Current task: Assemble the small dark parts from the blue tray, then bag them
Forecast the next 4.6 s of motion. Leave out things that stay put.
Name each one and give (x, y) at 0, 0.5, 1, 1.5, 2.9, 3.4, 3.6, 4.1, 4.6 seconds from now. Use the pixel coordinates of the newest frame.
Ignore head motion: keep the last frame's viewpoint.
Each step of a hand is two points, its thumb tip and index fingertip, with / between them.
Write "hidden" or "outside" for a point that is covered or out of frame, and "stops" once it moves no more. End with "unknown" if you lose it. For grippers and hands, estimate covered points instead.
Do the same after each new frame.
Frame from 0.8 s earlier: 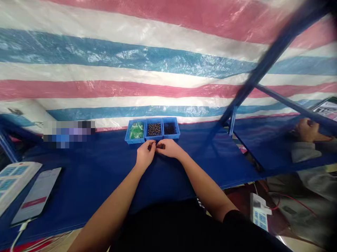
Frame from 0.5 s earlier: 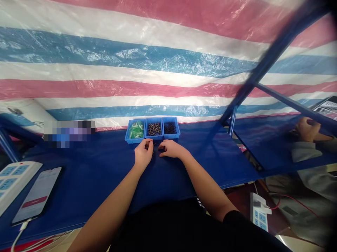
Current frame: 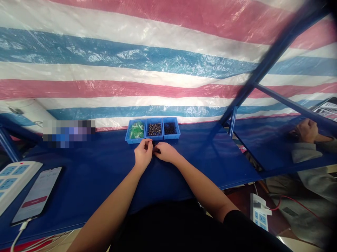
small dark part: (155, 150) (157, 143) (156, 140) (157, 139) hidden hidden hidden hidden hidden
right hand: (155, 154)/(154, 153) (158, 147)/(157, 145) (158, 143)/(156, 140) (162, 144)/(157, 139) (157, 144)/(155, 141) stops

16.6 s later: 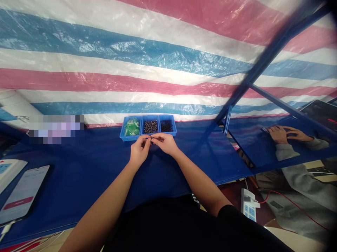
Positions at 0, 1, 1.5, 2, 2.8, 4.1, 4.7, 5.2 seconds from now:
small dark part assembly: (151, 138) (149, 137) (144, 138) (143, 137) (150, 138) stops
small dark part: hidden hidden (148, 148) (150, 147) (152, 137) (152, 137) hidden hidden
left hand: (150, 141)/(150, 137) (149, 140)/(150, 139) (144, 138)/(145, 138) (143, 138)/(144, 138) (151, 142)/(152, 138) stops
right hand: (152, 141)/(151, 137) (160, 135)/(159, 133) (155, 142)/(153, 140) (151, 148)/(151, 147) (153, 139)/(153, 137) stops

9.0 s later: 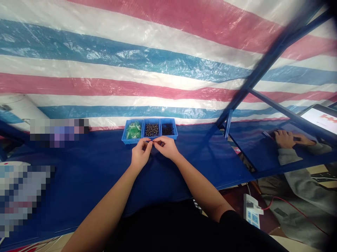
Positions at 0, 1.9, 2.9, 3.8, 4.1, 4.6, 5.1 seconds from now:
right hand: (154, 143)/(152, 142) (144, 148)/(151, 153) (155, 139)/(153, 140) (154, 142)/(153, 139) stops

